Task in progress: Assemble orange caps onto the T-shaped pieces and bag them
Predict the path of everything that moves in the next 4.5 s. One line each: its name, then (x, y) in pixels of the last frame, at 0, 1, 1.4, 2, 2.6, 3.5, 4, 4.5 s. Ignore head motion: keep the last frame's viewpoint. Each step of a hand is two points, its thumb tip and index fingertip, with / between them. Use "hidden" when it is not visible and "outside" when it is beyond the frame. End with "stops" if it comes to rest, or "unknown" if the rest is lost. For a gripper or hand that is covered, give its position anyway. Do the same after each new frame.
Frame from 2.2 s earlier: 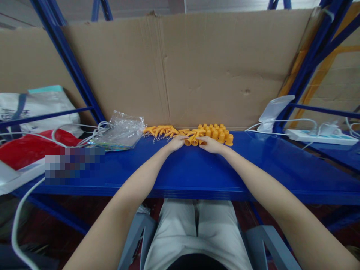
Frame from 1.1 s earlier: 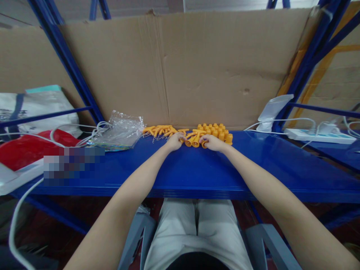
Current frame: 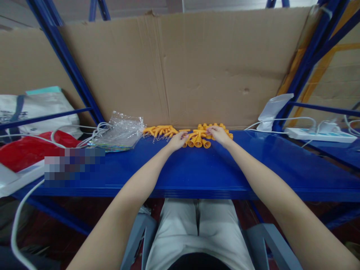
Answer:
orange T-shaped piece with metal screw: hidden hidden (172, 136) (177, 137) (175, 128) (178, 137) (181, 133) (181, 134)
left hand: (187, 137)/(188, 134) (176, 140)/(179, 136) (174, 141)/(178, 136) (171, 140)/(171, 136) (171, 133)/(171, 131) (183, 130)/(185, 133) (184, 132)/(185, 129) (182, 133)/(183, 133)
right hand: (209, 130)/(203, 131) (217, 135)/(215, 130) (217, 140)/(214, 133) (212, 143)/(206, 138) stops

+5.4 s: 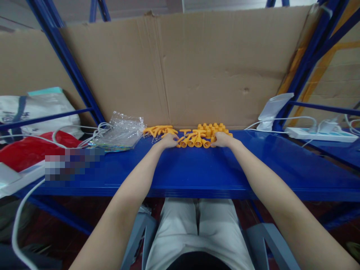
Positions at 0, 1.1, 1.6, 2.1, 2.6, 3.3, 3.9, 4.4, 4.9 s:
orange T-shaped piece with metal screw: (177, 140) (180, 130) (184, 128) (183, 126) (181, 129) (181, 134) stops
orange cap: (213, 140) (211, 134) (211, 135) (210, 134) (206, 133) (205, 134) (203, 134) stops
left hand: (176, 144)/(180, 142) (178, 134)/(179, 137) (184, 132)/(184, 134) (184, 129)/(183, 130) (178, 132)/(180, 130) (179, 136)/(181, 135) (184, 137)/(185, 134) stops
right hand: (212, 144)/(212, 141) (209, 138)/(208, 136) (209, 138)/(209, 137) (208, 138)/(208, 136) (205, 137)/(201, 131) (206, 136)/(200, 131) (205, 137)/(197, 131) (202, 136)/(196, 124) (200, 130)/(201, 130)

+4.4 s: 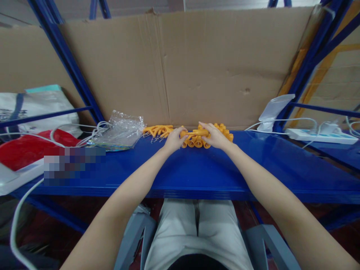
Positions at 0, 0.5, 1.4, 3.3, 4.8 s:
orange T-shaped piece with metal screw: (184, 134) (183, 133) (183, 135) (182, 134) (187, 127)
orange cap: (202, 133) (201, 133) (201, 133) (201, 134) (190, 138)
left hand: (187, 135)/(187, 131) (186, 134)/(185, 131) (187, 136)/(186, 133) (185, 135)/(185, 132) (187, 122)/(187, 125)
right hand: (203, 137)/(196, 124) (200, 130)/(202, 131) (200, 137)/(203, 133) (205, 125)/(205, 138) (204, 138)/(206, 145)

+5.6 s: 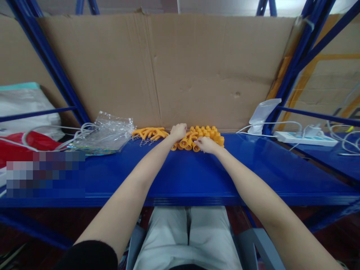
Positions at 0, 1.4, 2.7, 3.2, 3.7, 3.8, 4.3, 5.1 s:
orange cap: (188, 141) (187, 141) (187, 141) (187, 141) (187, 141) (187, 141) (190, 142) (197, 136)
clear plastic bag with colorful header: hidden (113, 131) (121, 118) (165, 142) (158, 146) (159, 147) (159, 148) (149, 150)
left hand: (183, 130)/(186, 130) (178, 130)/(174, 124) (127, 130)/(129, 123) (156, 153)/(164, 154) (156, 144)/(149, 154) (155, 143)/(147, 153) (168, 138)/(161, 145) (166, 151)/(162, 152)

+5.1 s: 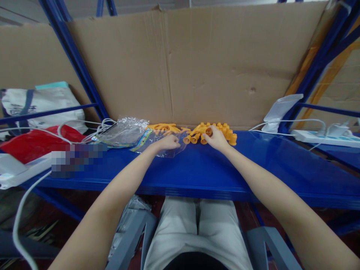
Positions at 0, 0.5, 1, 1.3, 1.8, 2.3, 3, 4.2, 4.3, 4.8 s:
orange T-shaped piece with metal screw: (200, 128) (183, 141) (175, 149) (175, 146) (173, 150) (170, 151) (171, 148) stops
orange cap: (209, 132) (198, 135) (192, 139) (193, 138) (190, 145) (188, 150) (189, 145) stops
clear plastic bag with colorful header: (163, 144) (163, 144) (170, 141) (170, 141) (170, 145) (168, 145) (172, 143) (176, 144) stops
left hand: (178, 146)/(174, 147) (175, 147)/(171, 149) (181, 141)/(176, 143) (183, 136)/(176, 141) (186, 138)/(179, 144) (156, 144)/(149, 146) (161, 139)/(157, 141) (164, 139)/(158, 140) (164, 139)/(156, 139) (169, 141)/(159, 142)
right hand: (203, 133)/(204, 131) (194, 137)/(195, 133) (187, 143)/(187, 140) (186, 140)/(188, 138) (185, 148)/(187, 142) (186, 153)/(184, 145) (187, 149)/(187, 143) (184, 152)/(183, 144) (184, 152)/(183, 144) (186, 149)/(184, 141)

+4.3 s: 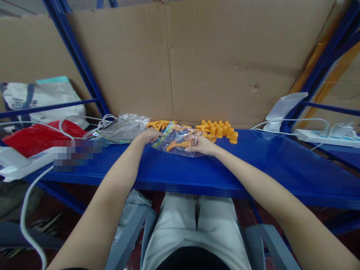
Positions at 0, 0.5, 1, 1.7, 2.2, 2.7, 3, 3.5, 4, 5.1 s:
orange cap: (191, 143) (192, 142) (190, 142) (187, 145) (185, 147) (184, 150) (183, 151) (179, 155) (177, 155) (174, 153)
left hand: (165, 136)/(156, 135) (170, 138)/(160, 139) (173, 139)/(163, 140) (172, 140)/(162, 140) (173, 139)/(161, 138) (171, 135)/(162, 138) (171, 128)/(168, 133) (185, 129)/(183, 121) (185, 131)/(183, 125) (180, 131)/(179, 125)
right hand: (184, 150)/(184, 141) (187, 146)/(184, 138) (184, 148)/(182, 141) (183, 150)/(185, 144) (183, 151)/(184, 146) (185, 150)/(183, 148) (184, 151)/(182, 149) (180, 155)/(178, 152) (182, 153)/(179, 153) (199, 138)/(207, 136)

